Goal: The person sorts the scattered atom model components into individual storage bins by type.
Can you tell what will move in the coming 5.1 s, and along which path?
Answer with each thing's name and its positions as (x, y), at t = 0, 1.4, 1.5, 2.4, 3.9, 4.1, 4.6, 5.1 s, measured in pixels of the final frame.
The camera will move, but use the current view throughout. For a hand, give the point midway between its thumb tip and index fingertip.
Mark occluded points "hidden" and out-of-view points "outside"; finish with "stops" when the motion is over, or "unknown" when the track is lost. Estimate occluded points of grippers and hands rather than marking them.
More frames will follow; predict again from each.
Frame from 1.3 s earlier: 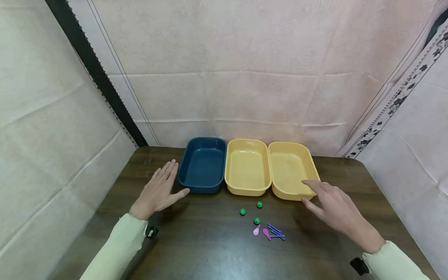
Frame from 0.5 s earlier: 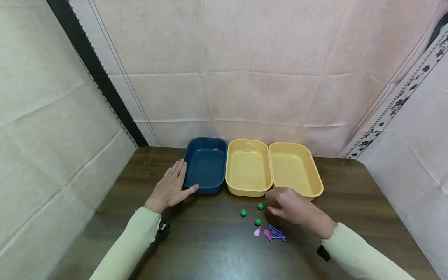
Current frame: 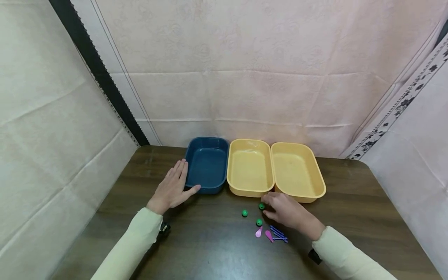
green atom ball: (262, 206) (261, 196) (259, 193) (239, 165) (216, 185) hidden hidden hidden
right hand: (262, 209) (260, 200) (259, 196) (238, 168) (224, 167) (229, 166) (247, 180) (257, 206)

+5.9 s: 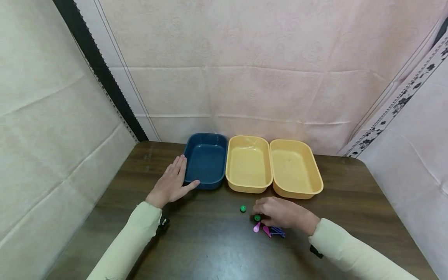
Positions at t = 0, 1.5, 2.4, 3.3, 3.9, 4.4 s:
green atom ball: (257, 218) (258, 197) (239, 175) (223, 167) (208, 179) (208, 179)
right hand: (257, 221) (258, 200) (238, 177) (221, 170) (226, 166) (237, 176)

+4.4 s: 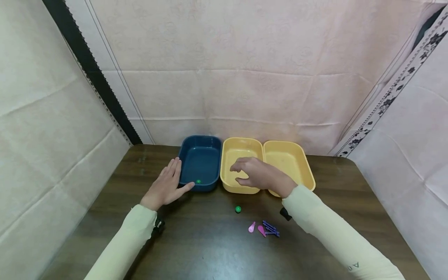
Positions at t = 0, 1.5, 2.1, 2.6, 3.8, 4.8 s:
green atom ball: (238, 209) (238, 211) (234, 200) (233, 184) hidden hidden
right hand: (231, 177) (234, 214) (232, 203) (230, 187) (210, 172) (245, 190)

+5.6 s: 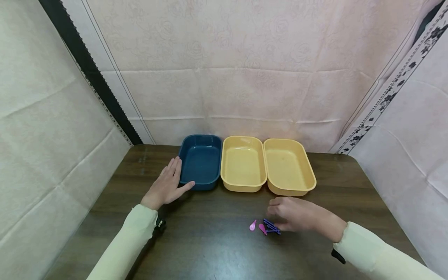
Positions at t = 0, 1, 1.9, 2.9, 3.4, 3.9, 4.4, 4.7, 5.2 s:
blue bond stick: (274, 228) (274, 228) (273, 230) (256, 174) (233, 177) stops
blue bond stick: (272, 231) (272, 231) (273, 234) (275, 260) (271, 276) (272, 214) (255, 170) (246, 178) (246, 178)
right hand: (271, 222) (278, 235) (280, 233) (263, 181) (276, 272) (278, 218) (258, 177) (263, 185) (277, 226)

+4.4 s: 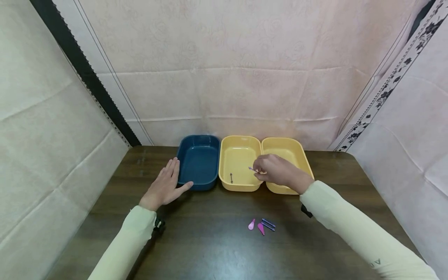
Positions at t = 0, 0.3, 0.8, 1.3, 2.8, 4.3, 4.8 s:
blue bond stick: (253, 170) (244, 178) (244, 178) hidden hidden hidden hidden
blue bond stick: (268, 222) (268, 222) (268, 222) (268, 222) (258, 183) (252, 177) (252, 177)
blue bond stick: (268, 226) (268, 226) (268, 226) (268, 226) (268, 226) (267, 226) (265, 214)
right hand: (256, 176) (261, 185) (275, 225) (273, 226) (266, 183) (272, 231) (272, 218)

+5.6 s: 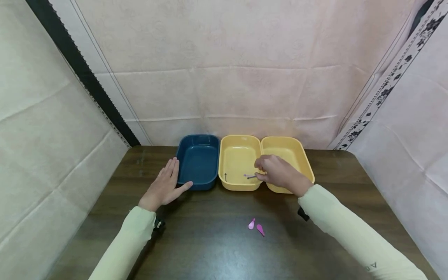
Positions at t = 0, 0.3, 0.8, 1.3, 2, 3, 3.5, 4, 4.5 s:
magenta teardrop orbital piece: (260, 229) (260, 229) (260, 229) (261, 231) (272, 214) (282, 170) (280, 173) (279, 177) (279, 177)
right hand: (257, 175) (260, 197) (263, 235) (266, 233) (277, 216) (287, 168) (270, 190) (254, 219) (252, 225)

